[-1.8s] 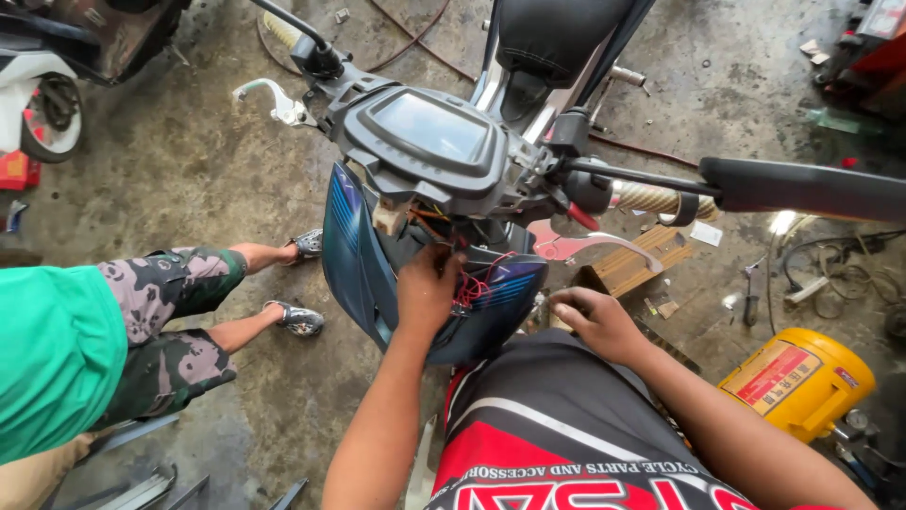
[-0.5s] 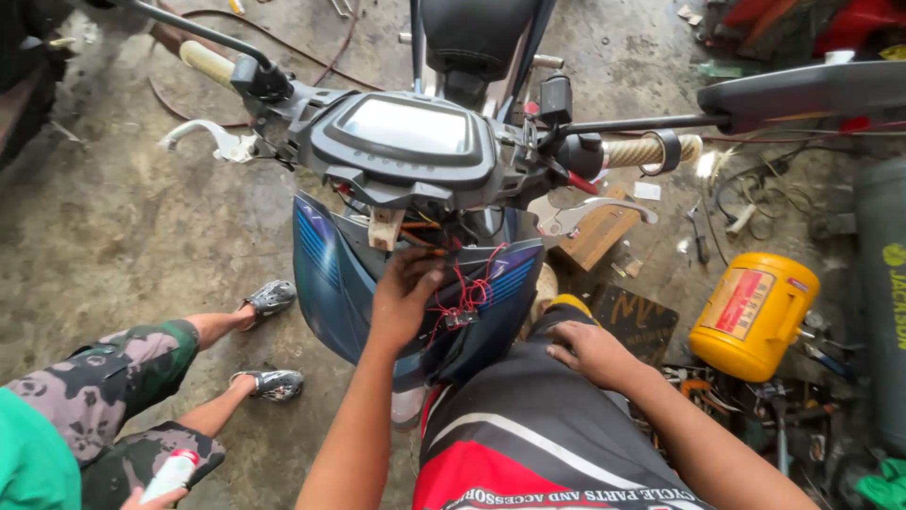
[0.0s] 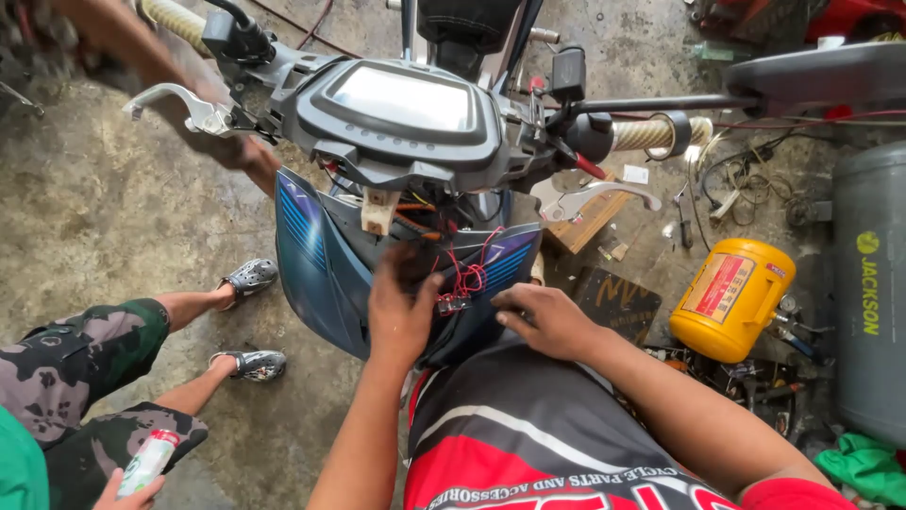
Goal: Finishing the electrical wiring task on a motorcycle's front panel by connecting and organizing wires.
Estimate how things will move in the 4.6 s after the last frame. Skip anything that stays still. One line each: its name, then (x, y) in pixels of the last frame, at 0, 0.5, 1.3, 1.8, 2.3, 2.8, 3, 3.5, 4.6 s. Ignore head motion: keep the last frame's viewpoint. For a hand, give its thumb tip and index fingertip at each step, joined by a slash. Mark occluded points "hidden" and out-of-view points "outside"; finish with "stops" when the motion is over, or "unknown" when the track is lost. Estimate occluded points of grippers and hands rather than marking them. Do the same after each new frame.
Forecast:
left hand: (441, 278)/(409, 248) (464, 295)/(455, 277) (467, 316)/(460, 307) (457, 318)/(449, 308) (455, 313)/(453, 309) (423, 315)/(412, 301) (382, 307)/(375, 298) (369, 304)/(377, 313) (370, 304)/(376, 313)
right hand: (499, 315)/(493, 303) (508, 285)/(502, 266) (510, 283)/(503, 269) (514, 283)/(504, 269) (513, 285)/(506, 267) stops

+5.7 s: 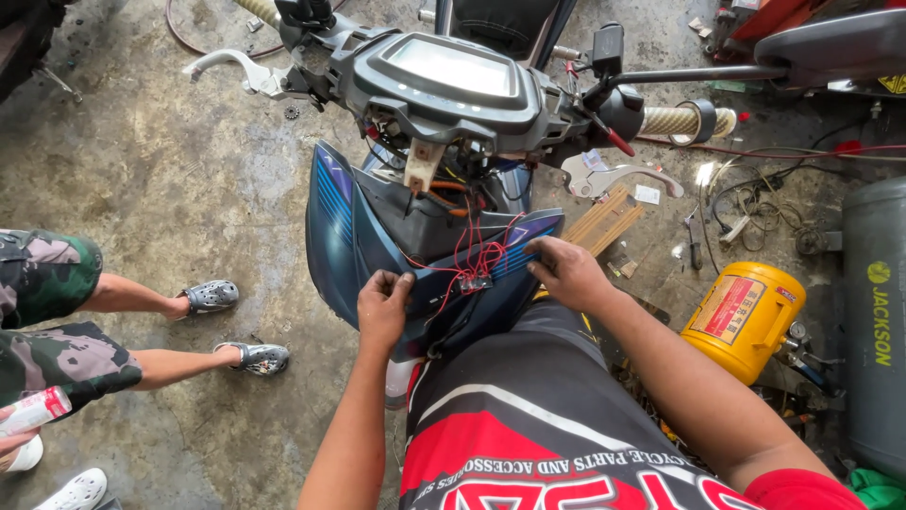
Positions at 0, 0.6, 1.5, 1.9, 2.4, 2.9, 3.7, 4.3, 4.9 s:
black cable with thin blue and white leads: hidden hidden hidden hidden hidden (390, 158) (402, 192) (392, 221) (421, 231)
left hand: (408, 275)/(406, 287) (409, 276)/(406, 289) (427, 201)/(427, 202) (415, 164)/(417, 163) (429, 195)/(424, 195) (413, 185)/(393, 169) (403, 245)/(390, 222) (390, 268)/(355, 237) (413, 275)/(416, 269)

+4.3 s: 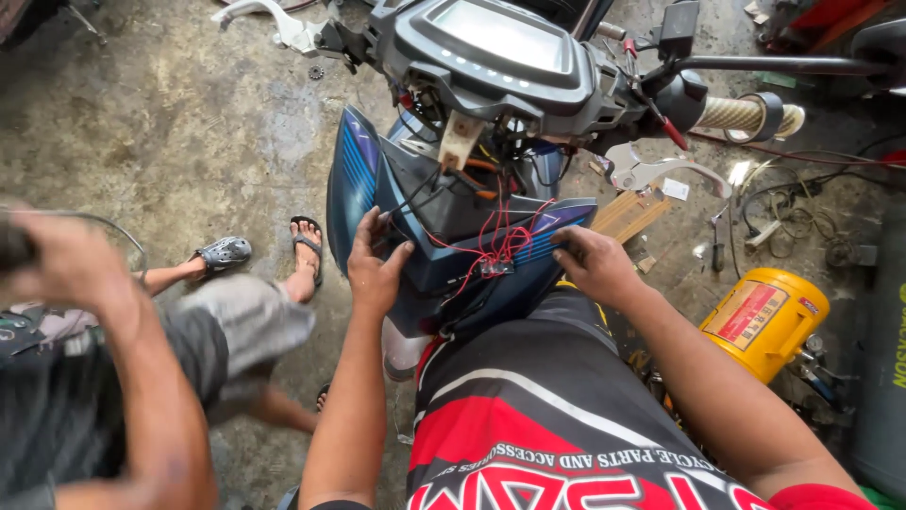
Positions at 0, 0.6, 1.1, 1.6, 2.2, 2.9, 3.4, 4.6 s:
black cable with thin blue and white leads: (416, 195) (446, 209) (466, 215) (466, 211) (469, 215) (460, 216) stops
left hand: (410, 244)/(377, 209) (434, 254)/(437, 248) (475, 281)/(471, 271) (465, 278)/(460, 246) (449, 271)/(449, 250) (424, 271)/(408, 243) (438, 266)/(423, 228) (452, 267)/(431, 235)
right hand: (555, 255)/(551, 240) (554, 261)/(552, 244) (473, 263)/(474, 252) (469, 261)/(463, 253) (468, 263)/(465, 258) (467, 275)/(467, 273) (468, 276)/(466, 274) (462, 281)/(463, 282)

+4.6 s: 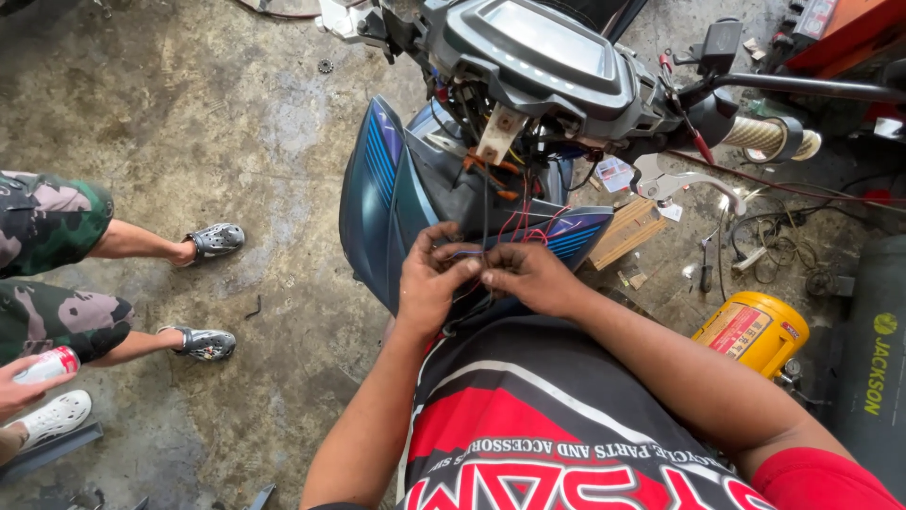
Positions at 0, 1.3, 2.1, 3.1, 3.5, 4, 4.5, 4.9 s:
small black module with red wires: (518, 238) (518, 238) (518, 238) (518, 238) (528, 263) (512, 265) stops
black cable with thin blue and white leads: (486, 213) (448, 185) stops
left hand: (477, 260)/(456, 227) (389, 250)/(344, 229) (507, 317)/(503, 296) (511, 317)/(504, 294) (519, 317)/(509, 291) (510, 201)/(513, 192) (513, 191)/(512, 195) (515, 186)/(516, 199)
right hand: (482, 276)/(483, 277) (573, 283)/(565, 271) (541, 264)/(546, 253) (563, 240)/(561, 219) (533, 265)/(542, 240) (547, 258)/(548, 247) (557, 248)/(556, 236) (561, 243)/(559, 232)

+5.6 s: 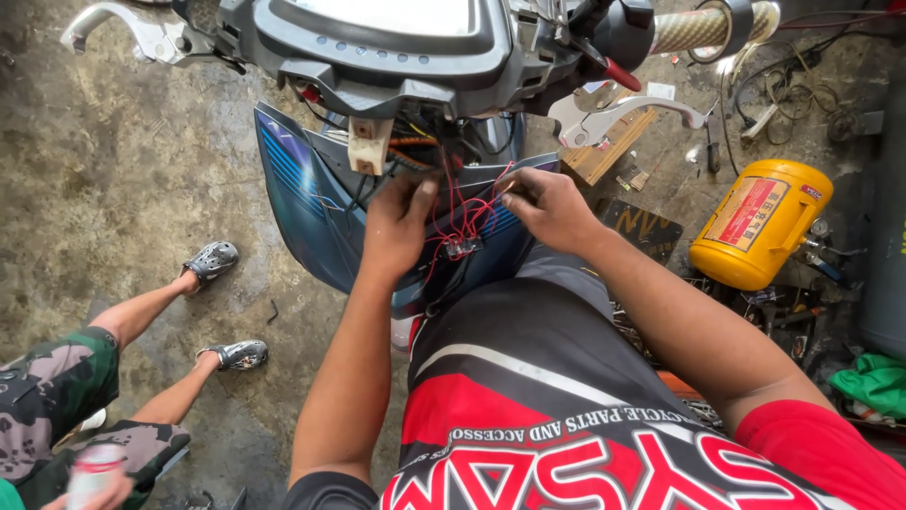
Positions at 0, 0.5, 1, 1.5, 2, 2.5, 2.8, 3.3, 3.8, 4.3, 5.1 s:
left hand: (428, 182)/(433, 191) (472, 240)/(460, 215) (438, 254)/(438, 244) (450, 267)/(425, 235) (451, 278)/(449, 267) (444, 284)/(450, 276) (439, 286)/(445, 280) (389, 259)/(390, 251) (392, 259)/(373, 227) (397, 247)/(387, 213) (404, 252)/(390, 216)
right hand: (506, 199)/(501, 192) (481, 209)/(471, 201) (508, 200)/(501, 170) (497, 245)/(499, 232) (486, 263)/(483, 229) (477, 262)/(477, 234) (465, 276)/(472, 251) (473, 271)/(473, 248) (473, 257)/(477, 241) (505, 239)/(502, 229) (456, 235)/(454, 230)

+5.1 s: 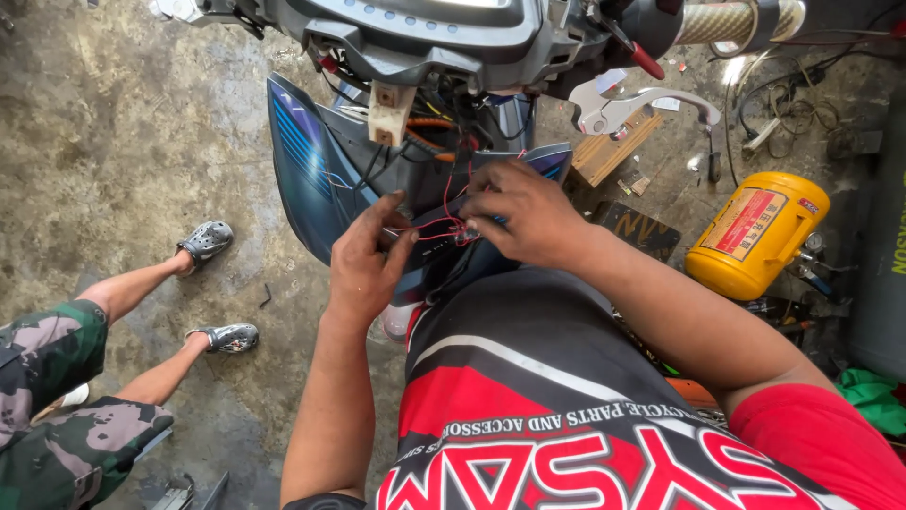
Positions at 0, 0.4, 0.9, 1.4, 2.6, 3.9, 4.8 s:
small black module with red wires: (466, 234) (472, 233) (467, 234) (472, 231) (493, 207) (522, 192) (514, 196)
left hand: (412, 233)/(400, 195) (410, 223)/(383, 181) (439, 193)/(421, 172) (469, 185)/(469, 172) (503, 151)/(505, 139) (534, 217)/(536, 212) (537, 226)/(538, 221)
right hand: (465, 218)/(464, 214) (491, 226)/(489, 224) (498, 265)/(493, 260) (534, 156)/(527, 144) (527, 132)/(536, 121) (568, 219)/(575, 185) (554, 219)/(545, 229)

